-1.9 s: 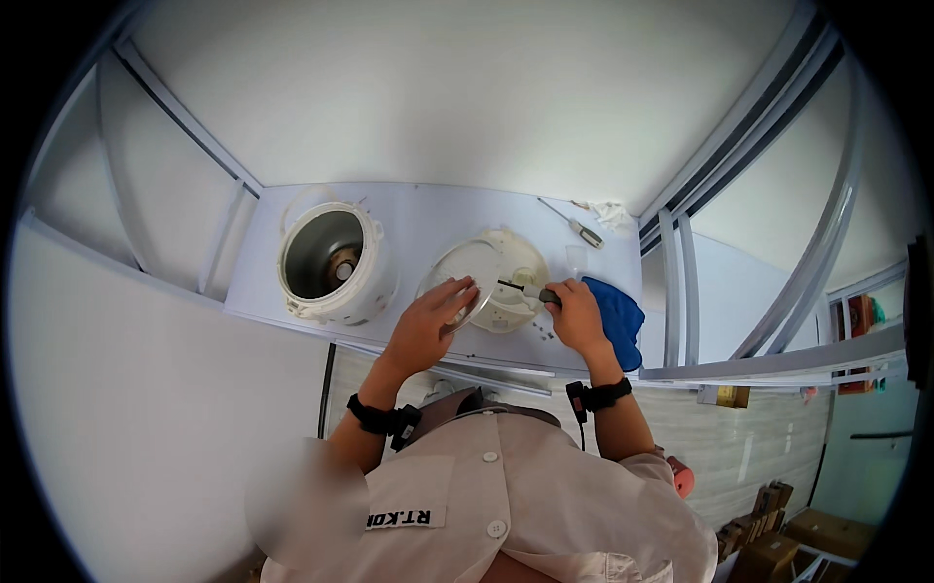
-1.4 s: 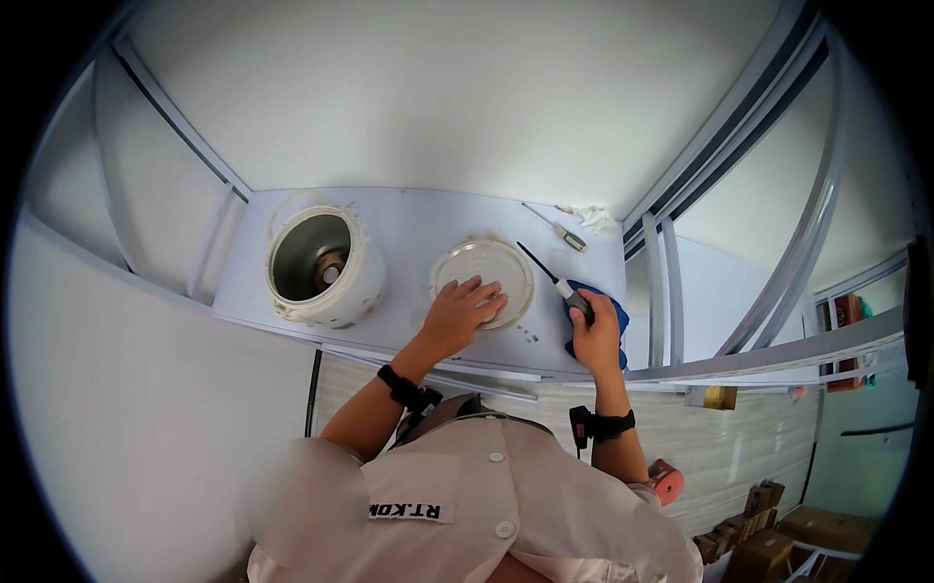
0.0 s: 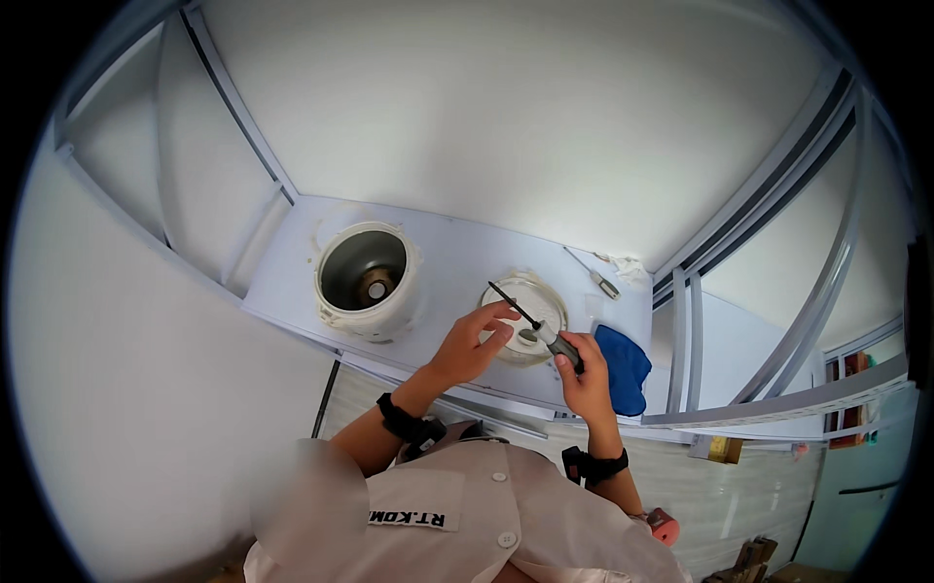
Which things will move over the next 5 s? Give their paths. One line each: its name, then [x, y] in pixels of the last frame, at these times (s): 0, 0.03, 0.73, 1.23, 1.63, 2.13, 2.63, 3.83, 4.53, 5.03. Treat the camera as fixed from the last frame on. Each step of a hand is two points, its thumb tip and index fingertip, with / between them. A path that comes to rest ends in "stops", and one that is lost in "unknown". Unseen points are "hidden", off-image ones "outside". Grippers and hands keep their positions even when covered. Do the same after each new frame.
large gray-handled screwdriver with black shaft: [544, 334] [541, 332] [397, 372] [357, 397] [345, 394] [375, 414] [376, 400] [372, 397] [374, 392] [380, 393]
left hand: [508, 334]/[513, 306] [504, 330]/[509, 304] [385, 348]/[394, 346] [339, 330]/[347, 304] [364, 338]/[369, 308] [350, 353]/[349, 333] [389, 351]/[401, 360] [388, 347]/[399, 351] [391, 344]/[393, 354] [393, 349]/[392, 357]
right hand: [557, 356]/[562, 335] [552, 356]/[558, 335] [393, 400]/[406, 379] [347, 422]/[362, 408] [336, 420]/[353, 405] [361, 435]/[380, 425] [367, 422]/[383, 415] [380, 416]/[375, 405] [364, 411]/[378, 402] [388, 425]/[393, 417]

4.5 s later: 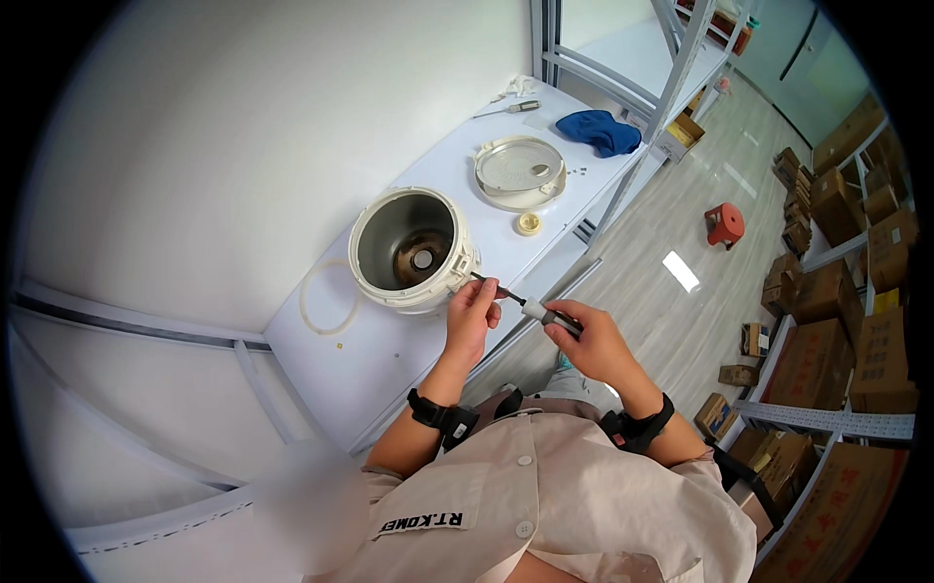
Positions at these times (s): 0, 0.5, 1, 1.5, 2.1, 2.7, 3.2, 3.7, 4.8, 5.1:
left hand: [487, 279]/[495, 285] [494, 278]/[500, 286] [495, 275]/[504, 281] [496, 284]/[501, 291] [509, 279]/[515, 278] [509, 287]/[506, 273] [509, 286]/[503, 273] [507, 286]/[502, 278] stops
right hand: [548, 329]/[545, 309] [577, 303]/[563, 307] [559, 337]/[552, 311] [560, 324]/[539, 338] [556, 328]/[559, 299] [557, 319]/[549, 314] [556, 317]/[547, 313] [557, 312]/[545, 320] [549, 335]/[551, 300] [566, 312]/[551, 307]

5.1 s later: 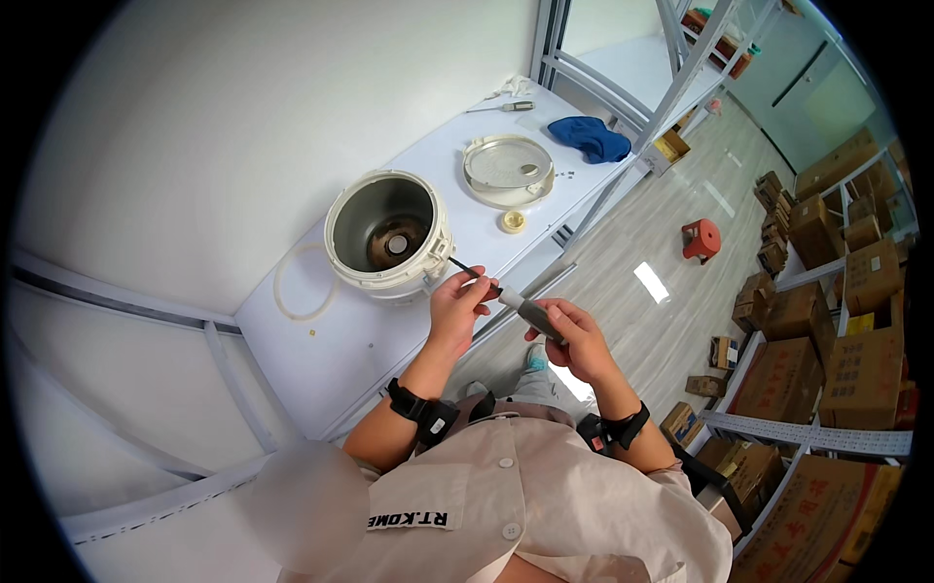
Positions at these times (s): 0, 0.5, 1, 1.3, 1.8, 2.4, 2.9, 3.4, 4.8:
large gray-handled screwdriver with black shaft: [509, 297] [508, 300] [509, 301] [505, 302] [508, 300] [508, 296] [512, 296] [515, 296] [546, 296]
left hand: [482, 277]/[483, 270] [482, 275]/[486, 271] [481, 280]/[481, 262] [486, 277]/[487, 266] [486, 277]/[483, 269] [481, 273]/[484, 274] [476, 271]/[479, 267] [447, 262]/[457, 257] [479, 264]/[485, 265]
right hand: [548, 311]/[532, 305] [530, 339]/[536, 301] [548, 313]/[536, 309] [526, 347]/[529, 311] [537, 331]/[529, 313] [531, 332]/[538, 298] [536, 320]/[540, 297] [538, 323]/[542, 301] [578, 304]/[574, 301]

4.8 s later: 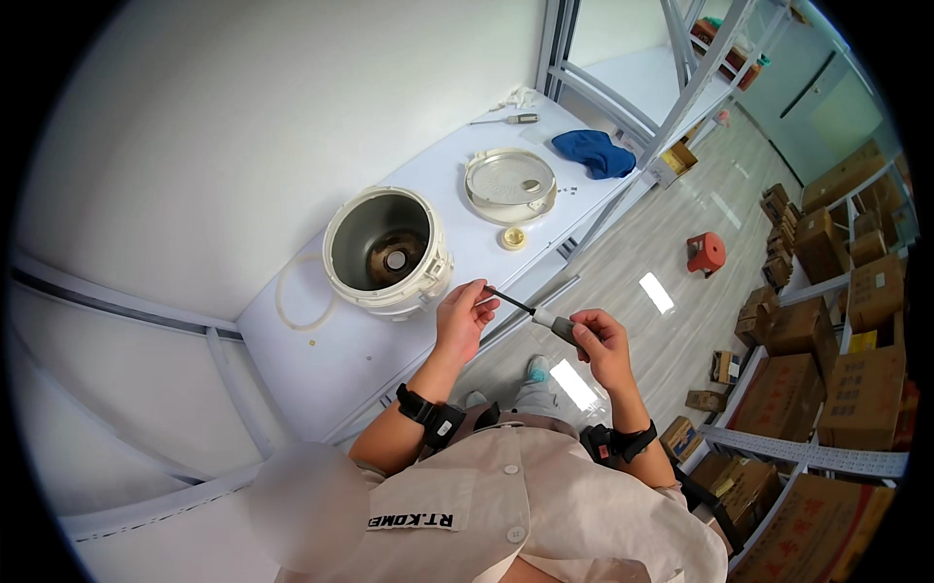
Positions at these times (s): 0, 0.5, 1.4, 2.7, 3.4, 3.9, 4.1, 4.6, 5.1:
large gray-handled screwdriver with black shaft: [543, 316] [580, 288] [589, 215] [486, 238] [465, 249] [456, 246] [458, 248] [537, 211] [580, 191]
small white plastic hinge cover: hidden hidden hidden [436, 291] [440, 286] [439, 282] [438, 285] [496, 262] [542, 252]
left hand: [477, 282]/[483, 283] [501, 282]/[502, 284] [495, 267]/[486, 264] [438, 300]/[417, 303] [436, 295]/[421, 301] [434, 297]/[418, 301] [436, 299]/[421, 304] [484, 285]/[488, 285] [529, 270]/[531, 267]
right hand: [574, 325]/[571, 321] [610, 293]/[606, 291] [614, 217]/[608, 214] [493, 284]/[467, 260] [473, 288]/[445, 257] [457, 279]/[446, 261] [458, 280]/[450, 265] [526, 257]/[519, 238] [559, 233]/[554, 218]

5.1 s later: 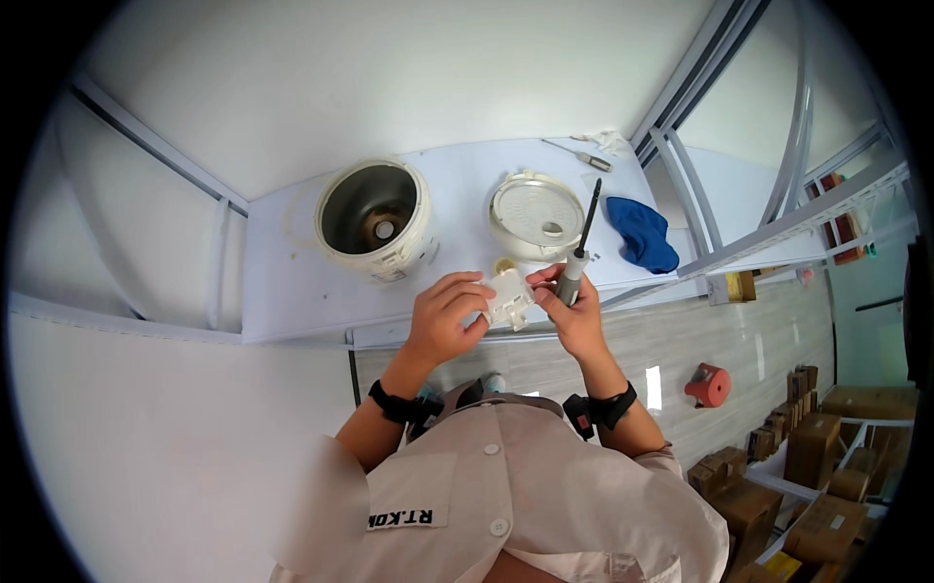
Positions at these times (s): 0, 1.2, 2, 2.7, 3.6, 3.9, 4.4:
large gray-handled screwdriver with black shaft: [576, 264] [469, 260] [444, 249] stops
small white plastic hinge cover: [506, 299] [435, 298] [416, 299] [538, 300] [612, 283] [619, 250] [622, 253]
blue cloth: [642, 233] [642, 233] [642, 233] [642, 233] [640, 227] [675, 219] [684, 223]
left hand: [482, 308]/[482, 307] [445, 318]/[455, 282] [419, 313]/[427, 279] [534, 302]/[549, 285] [615, 284]/[611, 264] [612, 236]/[613, 223] [629, 225]/[641, 225]
right hand: [537, 291]/[541, 274] [463, 306]/[462, 267] [437, 298]/[458, 255] [599, 296]/[598, 290] [639, 254]/[653, 233] [677, 254]/[686, 236] [667, 275]/[670, 247]

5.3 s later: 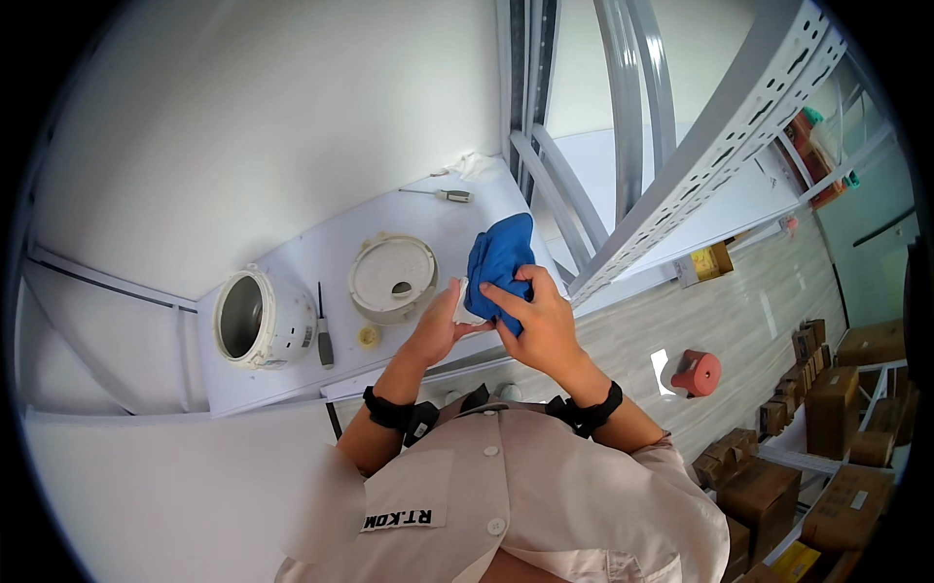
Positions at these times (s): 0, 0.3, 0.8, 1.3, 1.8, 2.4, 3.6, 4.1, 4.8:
small white plastic hinge cover: [464, 306] [467, 324] [449, 316] [432, 281] [439, 324] [435, 301] [410, 357] [380, 372] [317, 394]
blue cloth: [501, 270] [510, 268] [485, 294] [456, 304] [456, 278] [496, 272] [497, 257] stops
left hand: [452, 276]/[485, 283] [453, 291]/[484, 308] [471, 341]/[442, 267] [419, 290]/[432, 262] [422, 285]/[454, 299] [418, 279]/[456, 283] [401, 356]/[400, 333] [384, 393]/[362, 354] [314, 417]/[301, 381]
right hand: [504, 320]/[486, 291] [499, 323]/[483, 292] [494, 321]/[497, 280] [454, 330]/[449, 290] [461, 319]/[446, 291] [513, 284]/[502, 253] [496, 277]/[498, 237] [416, 338]/[408, 326] [329, 376]/[325, 361]

